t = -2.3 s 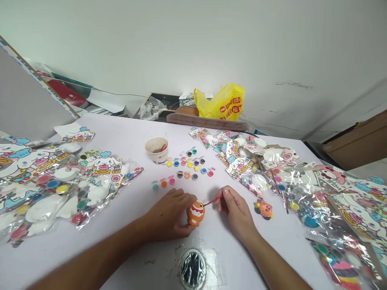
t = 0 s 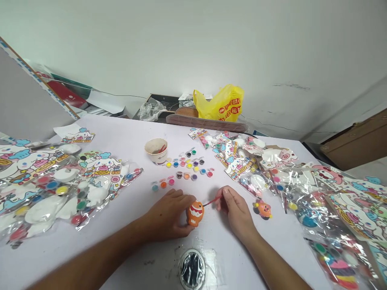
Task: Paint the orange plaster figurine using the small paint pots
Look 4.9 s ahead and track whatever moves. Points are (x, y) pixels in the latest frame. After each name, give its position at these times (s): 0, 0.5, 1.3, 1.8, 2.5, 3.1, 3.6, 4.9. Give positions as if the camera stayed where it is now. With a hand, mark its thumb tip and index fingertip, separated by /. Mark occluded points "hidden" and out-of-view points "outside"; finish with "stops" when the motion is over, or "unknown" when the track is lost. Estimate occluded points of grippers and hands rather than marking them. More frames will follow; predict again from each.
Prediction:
thin red paintbrush: (213, 201) (212, 204) (214, 192) (214, 198) (212, 201) stops
right hand: (223, 187)/(216, 200) (221, 189)/(215, 203) (218, 189)/(217, 196) (217, 193)/(212, 201) (214, 196)/(213, 202) (212, 197)/(212, 202) (211, 199)/(212, 203) (213, 196)/(214, 201)

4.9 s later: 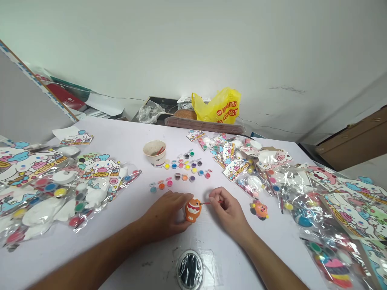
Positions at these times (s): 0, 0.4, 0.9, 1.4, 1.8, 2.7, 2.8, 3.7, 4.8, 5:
right hand: (211, 197)/(211, 202) (212, 197)/(212, 200) (211, 202)/(209, 201) (209, 204)/(207, 201) (208, 205)/(207, 203) (207, 207)/(205, 204) (207, 207)/(206, 204) (212, 204)/(211, 204) stops

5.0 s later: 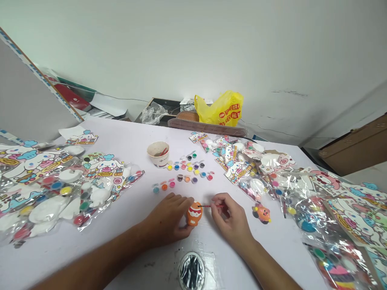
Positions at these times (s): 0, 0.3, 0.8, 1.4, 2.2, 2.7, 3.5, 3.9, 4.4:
thin red paintbrush: (210, 206) (210, 205) (210, 204) (210, 204) (217, 199) stops
left hand: (186, 224)/(192, 212) (186, 224)/(192, 211) (187, 223)/(192, 211) (187, 224)/(193, 211) (189, 222)/(185, 211) (187, 218)/(189, 204) (178, 225)/(177, 216) (178, 223)/(181, 211) (176, 219)/(180, 211)
right hand: (212, 205)/(212, 204) (213, 206)/(212, 205) (213, 206)/(212, 205) (212, 207)/(211, 206) (218, 196)/(219, 199) stops

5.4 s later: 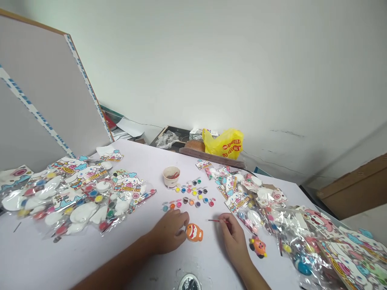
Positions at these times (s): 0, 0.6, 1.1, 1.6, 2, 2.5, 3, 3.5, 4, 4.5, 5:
thin red paintbrush: (218, 221) (219, 221) (218, 223) (217, 226) (217, 226) (216, 224) (217, 223) (216, 225) (212, 232) (206, 237) (205, 238)
left hand: (177, 234)/(184, 230) (177, 233)/(184, 230) (178, 232)/(183, 230) (178, 232)/(183, 230) (179, 233)/(183, 230) (178, 234)/(183, 230) (178, 233)/(184, 230) (178, 233)/(183, 230) (183, 245)/(195, 224) (187, 246)/(195, 225) (187, 244)/(195, 228)
right hand: (222, 219)/(219, 222) (222, 219)/(220, 222) (222, 218)/(219, 222) (221, 219)/(219, 224) (221, 220)/(219, 224) (221, 219)/(219, 223) (221, 220)/(218, 223) (220, 221)/(216, 224) (216, 227)/(212, 231) (211, 232)/(205, 236) (211, 231)/(204, 236)

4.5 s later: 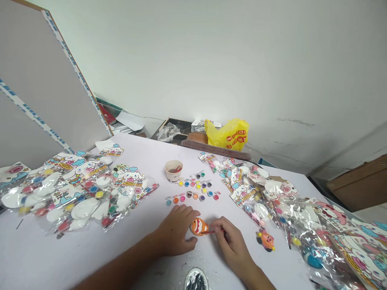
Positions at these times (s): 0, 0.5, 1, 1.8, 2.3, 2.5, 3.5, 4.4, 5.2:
thin red paintbrush: (211, 232) (210, 233) (215, 228) (214, 229) (210, 232) (207, 234) (205, 230) (217, 224) (217, 229)
left hand: (192, 240)/(200, 220) (192, 239)/(199, 222) (191, 239)/(199, 224) (188, 237)/(197, 224) (188, 236)/(193, 227) (189, 236)/(193, 227) (191, 233)/(194, 226) (188, 238)/(193, 225) (190, 239)/(190, 230)
right hand: (216, 227)/(210, 231) (217, 226)/(209, 230) (220, 223)/(214, 224) (220, 223)/(214, 227) (216, 229)/(210, 235) (212, 232)/(204, 235) (210, 229)/(202, 231) (223, 221)/(216, 227) (224, 226)/(217, 227)

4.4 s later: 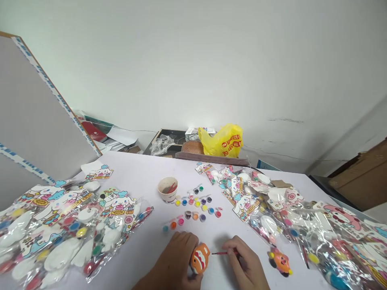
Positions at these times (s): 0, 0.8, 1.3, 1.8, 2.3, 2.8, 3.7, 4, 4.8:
thin red paintbrush: (223, 252) (222, 260) (221, 246) (217, 228) (219, 235) (217, 227) (216, 229) stops
left hand: (191, 273)/(196, 256) (193, 276)/(192, 264) (195, 271)/(194, 259) (190, 278)/(195, 263) stops
right hand: (229, 248)/(222, 255) (230, 256)/(222, 257) (230, 247)/(222, 249) (224, 227)/(218, 230) (224, 228)/(221, 235) (225, 226)/(217, 228) (222, 228)/(215, 229) (223, 228)/(214, 231) (223, 229)/(217, 236)

